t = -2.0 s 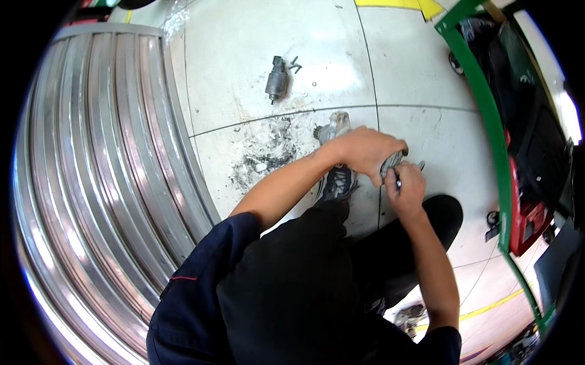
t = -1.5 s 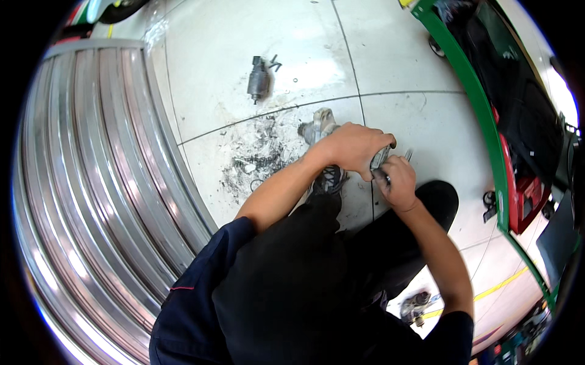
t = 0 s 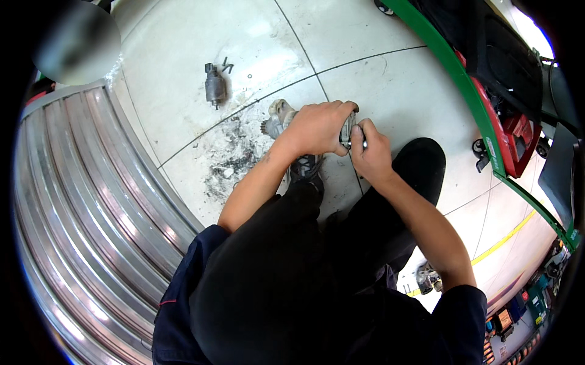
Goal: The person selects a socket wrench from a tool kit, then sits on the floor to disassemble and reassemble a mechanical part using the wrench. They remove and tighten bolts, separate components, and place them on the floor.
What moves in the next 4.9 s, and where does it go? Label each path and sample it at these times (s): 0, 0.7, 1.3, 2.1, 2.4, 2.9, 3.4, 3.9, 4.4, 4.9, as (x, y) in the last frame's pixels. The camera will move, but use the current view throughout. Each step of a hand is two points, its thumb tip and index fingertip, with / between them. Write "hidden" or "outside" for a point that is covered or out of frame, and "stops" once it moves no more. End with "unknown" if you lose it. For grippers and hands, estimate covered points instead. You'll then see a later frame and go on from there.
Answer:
large metal starter motor: (306, 126) (315, 126) (310, 107) (306, 102) (306, 103) (302, 101) (303, 104) (303, 112) (263, 102) (281, 142)
chrome ratchet socket wrench: (364, 144) (379, 164) hidden hidden hidden hidden hidden (382, 110) (382, 95) (365, 91)
left hand: (342, 146)/(351, 111) (351, 145)/(356, 114) (353, 103)/(361, 94) (359, 90)/(364, 79) (354, 89)/(362, 81) (354, 85)/(358, 79) (353, 89)/(357, 79) (358, 90)/(352, 68) (230, 96)/(251, 53) (248, 153)/(309, 54)
right hand: (353, 131)/(357, 133) (369, 121)/(368, 133) (357, 76)/(363, 76) (357, 51)/(359, 60) (354, 64)/(357, 63) (346, 53)/(349, 57) (345, 55)/(347, 58) (355, 68)/(362, 80) (360, 84)/(369, 77) (336, 117)/(302, 128)

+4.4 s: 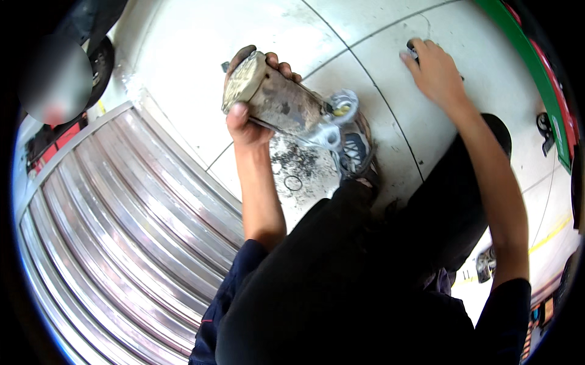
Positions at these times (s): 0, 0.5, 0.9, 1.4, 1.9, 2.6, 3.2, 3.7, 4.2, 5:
large metal starter motor: (285, 103) (310, 156) (360, 121) (426, 140) (394, 118) (390, 127) (385, 88) (392, 83) (407, 155) (418, 117)
chrome ratchet socket wrench: (433, 66) (412, 64) stops
small cylindrical solenoid: (226, 68) (226, 68) (226, 68) (226, 68) (226, 68) (226, 68) (226, 68) (244, 81) (305, 77) (293, 99)
left hand: (240, 109)/(256, 46) (243, 224)/(291, 56) (266, 121)/(330, 83) (384, 144)/(401, 98) (371, 102)/(372, 92) (379, 104)/(362, 106) (327, 89)/(351, 96) (263, 82)/(252, 81) (317, 74)/(337, 57) (312, 103)/(310, 73)
right hand: (405, 53)/(413, 42) (382, 104)/(345, 117) (415, 101)/(405, 98) (526, 92)/(481, 26) (421, 115)/(420, 96) (373, 178)/(395, 131) (386, 138)/(401, 96) (393, 129)/(417, 85) (425, 177)/(423, 129) (451, 128)/(447, 118)

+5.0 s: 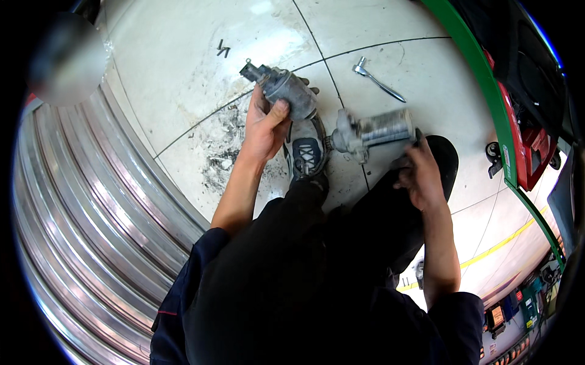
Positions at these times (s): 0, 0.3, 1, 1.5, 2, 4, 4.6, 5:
large metal starter motor: (373, 131) (372, 111) (370, 115) (362, 132) (351, 135) (375, 139) (362, 144) (359, 145)
small cylindrical solenoid: (284, 91) (281, 111) (294, 111) (300, 104) (300, 115) (347, 160) (280, 113) (263, 101)
left hand: (284, 102)/(284, 75) (280, 119)/(276, 94) (292, 111)/(294, 91) (311, 128)/(302, 83) (321, 141)/(304, 100) (340, 174)/(352, 147) (292, 109)/(275, 100) (275, 106)/(258, 89)
right hand: (403, 144)/(400, 135) (393, 127)/(394, 122) (399, 126)/(393, 83) (397, 144)/(374, 115) (384, 143)/(356, 121) (371, 159)/(408, 130) (367, 165)/(397, 130) (361, 172)/(406, 125)

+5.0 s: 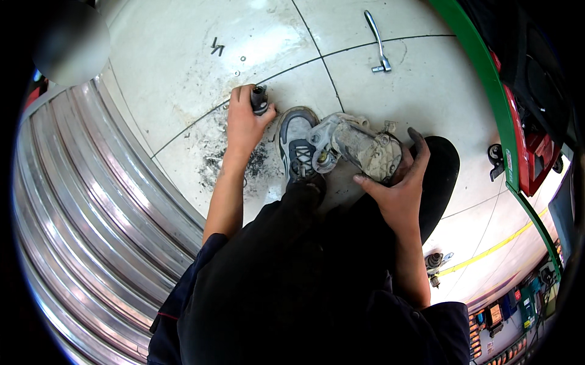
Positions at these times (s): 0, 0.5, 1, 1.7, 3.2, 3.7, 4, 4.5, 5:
large metal starter motor: (356, 148) (350, 143) (347, 142) (345, 145) (334, 160) (328, 153) (337, 142) (348, 153) (360, 156)
chrome ratchet socket wrench: (379, 42) (379, 42) (379, 42) (379, 42) (379, 42) (384, 43) (405, 103) (403, 182) (383, 185)
left hand: (271, 105)/(254, 88) (324, 168)/(309, 106) (326, 166)/(318, 115) (324, 167)/(319, 116) (338, 200)/(346, 137) (326, 201)/(347, 137) (340, 188)/(348, 115) (364, 196)/(371, 136) (374, 195)/(386, 145)
right hand: (358, 175)/(406, 128) (334, 163)/(382, 129) (335, 164)/(376, 131) (331, 169)/(372, 135) (362, 168)/(370, 153) (400, 67)/(387, 60) (401, 92)/(405, 82) (420, 166)/(414, 156) (378, 170)/(387, 168)

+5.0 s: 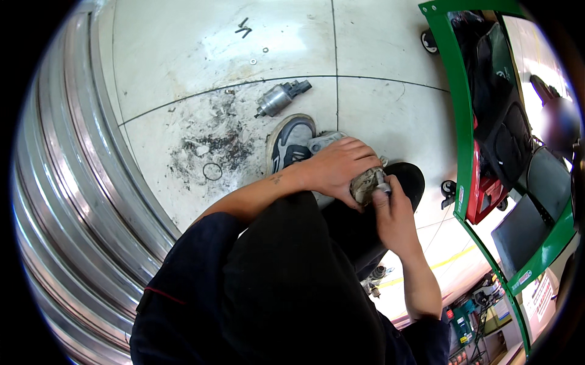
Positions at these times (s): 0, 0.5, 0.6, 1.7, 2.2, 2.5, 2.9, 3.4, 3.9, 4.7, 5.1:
chrome ratchet socket wrench: (384, 199) (368, 229) (368, 228) (369, 232) (389, 216) (378, 234) (373, 226) (393, 201) (381, 223) (380, 219) (388, 211)
left hand: (357, 206)/(377, 167) (353, 213)/(374, 188) (355, 212)/(375, 186) (356, 211)/(378, 184) (361, 207)/(375, 176) (357, 209)/(376, 180) (360, 208)/(378, 178) (359, 208)/(378, 179) (363, 203)/(381, 175) stops
right hand: (375, 186)/(377, 186) (382, 198)/(373, 207) (380, 195)/(372, 206) (370, 198)/(373, 205) (372, 193)/(380, 194) (370, 205)/(384, 195) (370, 194)/(372, 198) (375, 199)/(380, 187) (374, 185)/(371, 193) (378, 185)/(374, 192) (376, 185)/(379, 191)

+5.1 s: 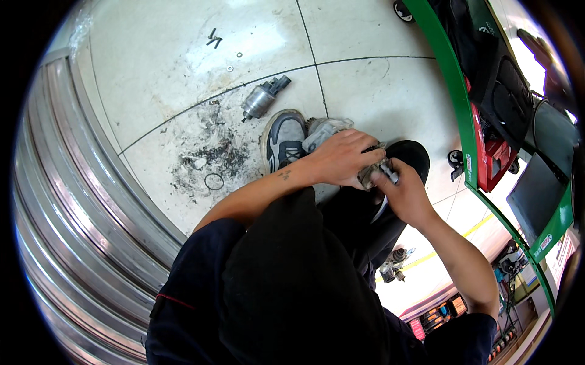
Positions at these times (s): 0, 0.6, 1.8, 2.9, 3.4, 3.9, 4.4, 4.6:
large metal starter motor: (346, 152) (350, 140) (349, 151) (348, 145) stops
chrome ratchet socket wrench: (388, 193) (390, 192) (379, 203) (382, 201) (394, 196) (394, 168) (385, 195) (393, 173)
left hand: (365, 187)/(380, 155) (369, 170)/(379, 136) (361, 183)/(385, 156) (361, 178)/(383, 147) (360, 178)/(383, 149) (362, 174)/(383, 144) (362, 176)/(383, 145) (361, 177)/(384, 149)
right hand: (374, 167)/(379, 173) (386, 132)/(389, 132) (404, 161)/(377, 180) (392, 182)/(394, 159) (394, 185)/(392, 163) (390, 177)/(391, 154) (383, 177)/(384, 161) (399, 176)/(393, 160)

